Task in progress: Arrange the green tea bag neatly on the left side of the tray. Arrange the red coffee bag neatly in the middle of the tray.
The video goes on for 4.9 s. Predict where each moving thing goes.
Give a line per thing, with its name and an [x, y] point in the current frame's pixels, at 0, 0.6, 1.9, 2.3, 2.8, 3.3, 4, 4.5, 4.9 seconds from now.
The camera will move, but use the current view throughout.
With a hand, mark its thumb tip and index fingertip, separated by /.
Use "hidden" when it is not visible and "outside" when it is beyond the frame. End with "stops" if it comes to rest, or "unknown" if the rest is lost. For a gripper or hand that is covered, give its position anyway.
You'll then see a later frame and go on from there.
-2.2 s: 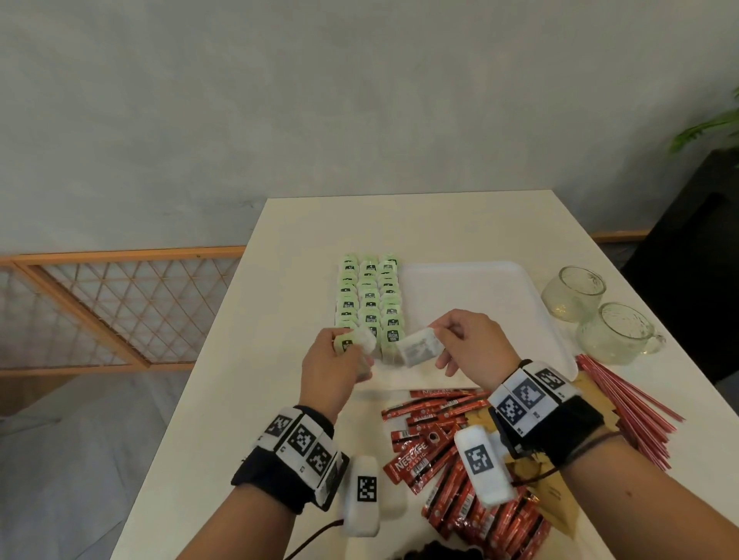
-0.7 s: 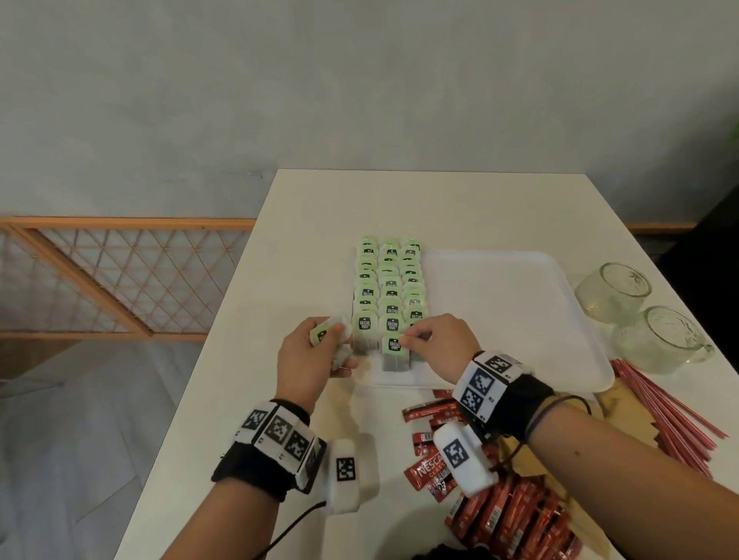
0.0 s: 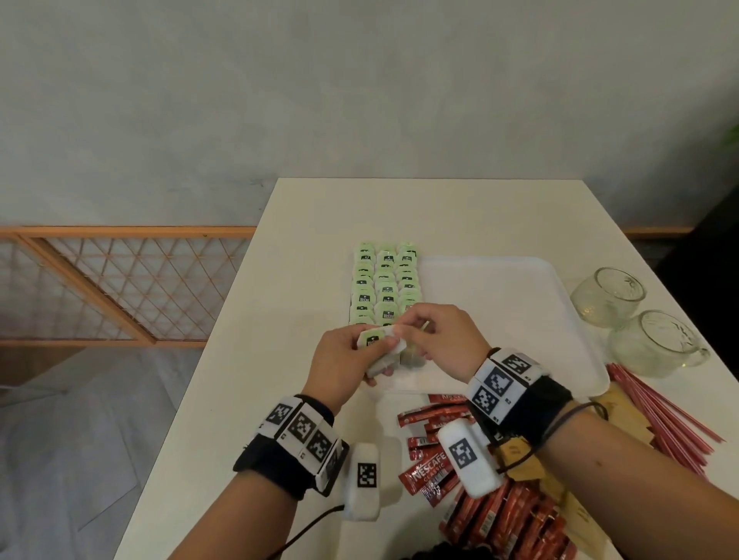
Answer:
green-tagged tea bag: [380, 342] [409, 347] [358, 348] [359, 343] [360, 337] [361, 331] stops
green-tagged tea bag: [382, 360] hidden [315, 349] [367, 346] [387, 342] [361, 356] stops
left hand: [395, 337]/[393, 340] [411, 352]/[411, 341] [311, 327]/[324, 319] [343, 334]/[369, 323] [383, 337]/[368, 354] [362, 343]/[352, 339] [365, 369]/[360, 353] [386, 364]/[389, 351] [450, 411]/[444, 388]
right hand: [396, 326]/[395, 331] [417, 329]/[405, 334] [361, 330]/[364, 340] [348, 372]/[360, 342] [399, 340]/[396, 348] [427, 338]/[424, 340] [419, 324]/[416, 319] [421, 330]/[423, 315] [463, 369]/[460, 357]

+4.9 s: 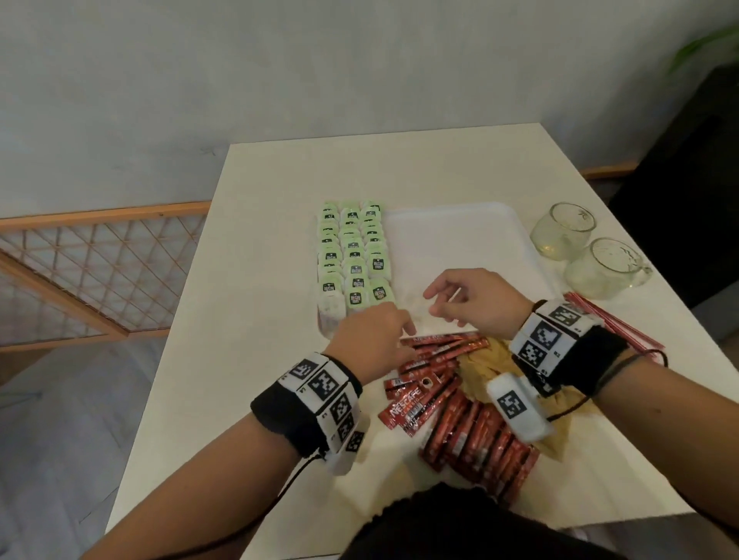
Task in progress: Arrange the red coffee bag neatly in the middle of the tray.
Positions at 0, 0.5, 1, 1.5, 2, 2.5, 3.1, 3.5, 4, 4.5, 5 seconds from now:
bunch of red coffee sticks: [427, 359] [445, 365] [442, 356] [429, 308] [417, 248] [378, 197] [349, 178] [360, 177] [411, 192] [382, 207] [408, 219]
red Nescafe coffee stick: [445, 339] [465, 347] [467, 345] [468, 308] [446, 260] [417, 220] [407, 218] stops
red Nescafe coffee stick: hidden hidden hidden hidden hidden hidden hidden hidden [425, 196] [456, 220] [430, 239]
left hand: [420, 349]/[413, 330] [451, 377]/[430, 340] [442, 351]/[421, 336] [428, 311]/[413, 328] [440, 258]/[423, 273] [396, 214]/[379, 227] [361, 194]/[352, 206] [375, 195]/[373, 204] [423, 208]/[426, 209] [408, 223]/[406, 219] [432, 236]/[429, 248]
right hand: [429, 309]/[426, 298] [469, 359]/[458, 337] [471, 354]/[466, 338] [480, 316]/[469, 317] [446, 260]/[448, 272] [438, 218]/[441, 223] [431, 210]/[429, 216] [424, 205]/[429, 210] [433, 180]/[424, 201] [482, 228]/[475, 209] [439, 239]/[436, 241]

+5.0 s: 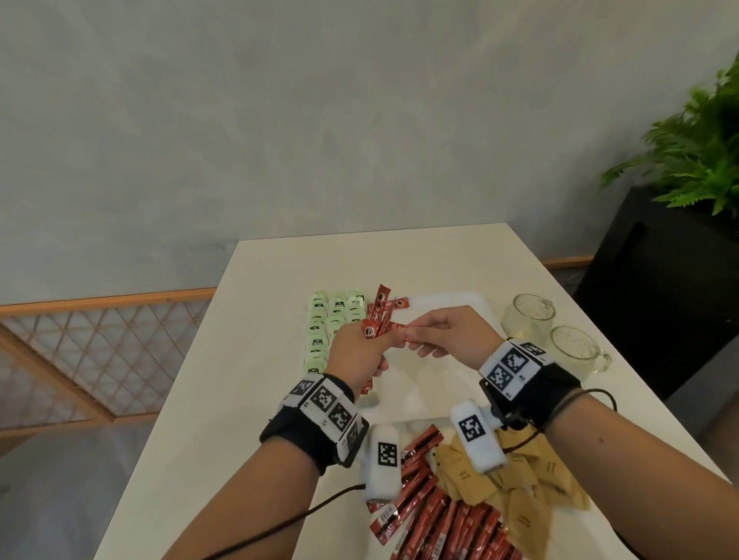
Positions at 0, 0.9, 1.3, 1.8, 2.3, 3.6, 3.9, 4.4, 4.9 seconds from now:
bunch of red coffee sticks: [376, 315] [325, 288] [323, 284] [342, 296] [372, 312] [355, 314] [334, 299] [332, 299] [340, 310]
red Nescafe coffee stick: [400, 330] [392, 317] [389, 314] [388, 310] stops
red Nescafe coffee stick: hidden hidden hidden hidden [392, 325] [398, 333] [406, 331] [389, 321] [390, 319]
left hand: [401, 328]/[400, 338] [339, 292]/[336, 294] [337, 289]/[335, 288] [360, 302]/[359, 305] [397, 321]/[397, 328] [373, 320]/[371, 329] [341, 298]/[340, 307] [336, 300]/[336, 305] [345, 312]/[349, 315]
right hand: [407, 331]/[406, 331] [405, 315]/[410, 316] [399, 311]/[412, 305] [399, 297]/[412, 301] [399, 311]/[400, 324] [419, 329]/[415, 334] [419, 324]/[424, 328] [399, 313]/[413, 308] [399, 302]/[412, 305]

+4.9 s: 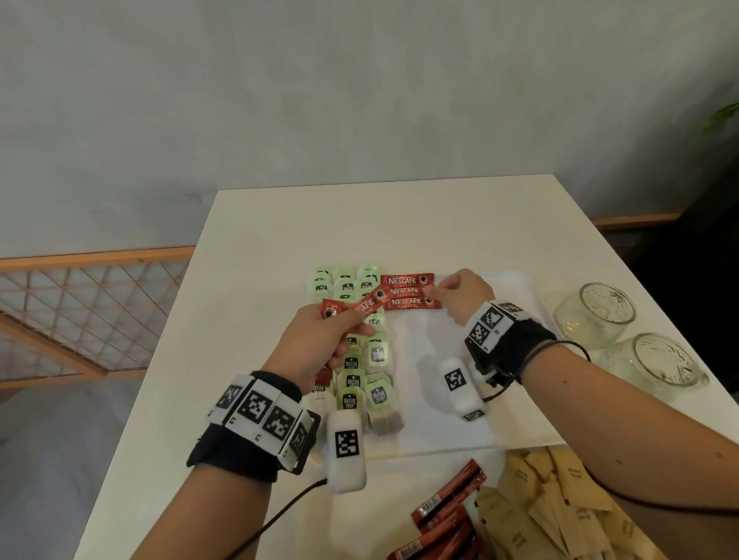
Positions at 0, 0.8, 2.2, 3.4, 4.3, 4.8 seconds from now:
bunch of red coffee sticks: [352, 307] [380, 343] [325, 329] [387, 355] [384, 353] hidden
red Nescafe coffee stick: hidden [418, 345] [412, 312] stops
red Nescafe coffee stick: hidden hidden hidden [420, 353] [428, 352] [433, 331]
left hand: [360, 311]/[365, 314] [415, 341]/[415, 356] [334, 285]/[355, 295] [431, 360]/[422, 372] [414, 344]/[416, 370] [361, 323]/[370, 328]
right hand: [425, 285]/[442, 289] [436, 345]/[435, 352] [433, 310]/[447, 303] [458, 344]/[451, 355] [442, 357]/[446, 354] [465, 326]/[461, 331]

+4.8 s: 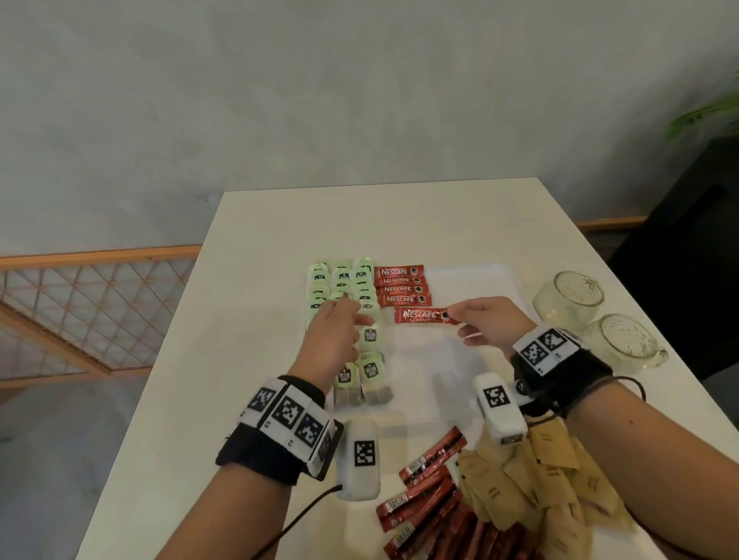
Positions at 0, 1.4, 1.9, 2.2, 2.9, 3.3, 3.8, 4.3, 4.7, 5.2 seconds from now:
red Nescafe coffee stick: [421, 315] [403, 303] stops
red Nescafe coffee stick: hidden [388, 320] [403, 320] [397, 331] [411, 324] [409, 316] [407, 309] stops
bunch of red coffee sticks: hidden hidden hidden hidden hidden hidden hidden [420, 543] [432, 538] [442, 517]
left hand: [355, 302]/[362, 308] [390, 322]/[391, 335] [384, 320]/[380, 344] [397, 327]/[398, 341] [371, 301]/[372, 302] [366, 296]/[372, 294] [366, 293]/[374, 297] [446, 403]/[433, 386] [442, 512]/[424, 477] [439, 512]/[419, 476]
right hand: [449, 309]/[445, 313] [397, 301]/[399, 309] [437, 310]/[434, 317] [400, 331]/[404, 334] [436, 315]/[433, 316] [428, 312]/[442, 303] [420, 296]/[440, 302] [459, 329]/[468, 331] [513, 538]/[519, 529] outside

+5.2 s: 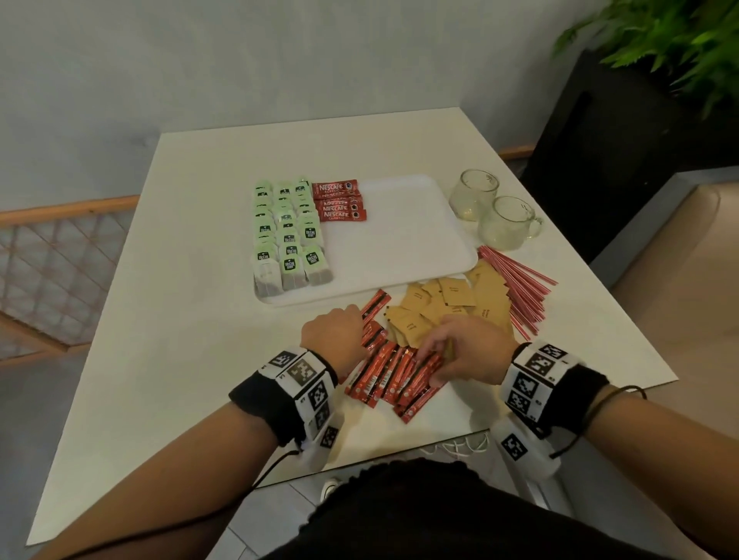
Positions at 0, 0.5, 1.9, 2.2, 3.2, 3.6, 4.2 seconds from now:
red Nescafe coffee stick: [423, 375] [400, 344] [357, 192] [357, 191] [346, 228] [342, 219] hidden
bunch of red coffee sticks: [369, 339] [358, 313] [325, 165] [333, 166] [285, 161] [287, 168] [318, 195]
left hand: [370, 344]/[355, 326] [352, 309]/[341, 316] [347, 176]/[341, 191] [353, 182]/[349, 192] [303, 177]/[294, 185] [300, 188]/[294, 192] [328, 201]/[331, 219]
right hand: [428, 387]/[417, 363] [417, 345]/[411, 343] [370, 196]/[364, 200] [351, 197]/[351, 202] [364, 225]/[376, 214] [359, 216]/[369, 204] [358, 178]/[354, 197]

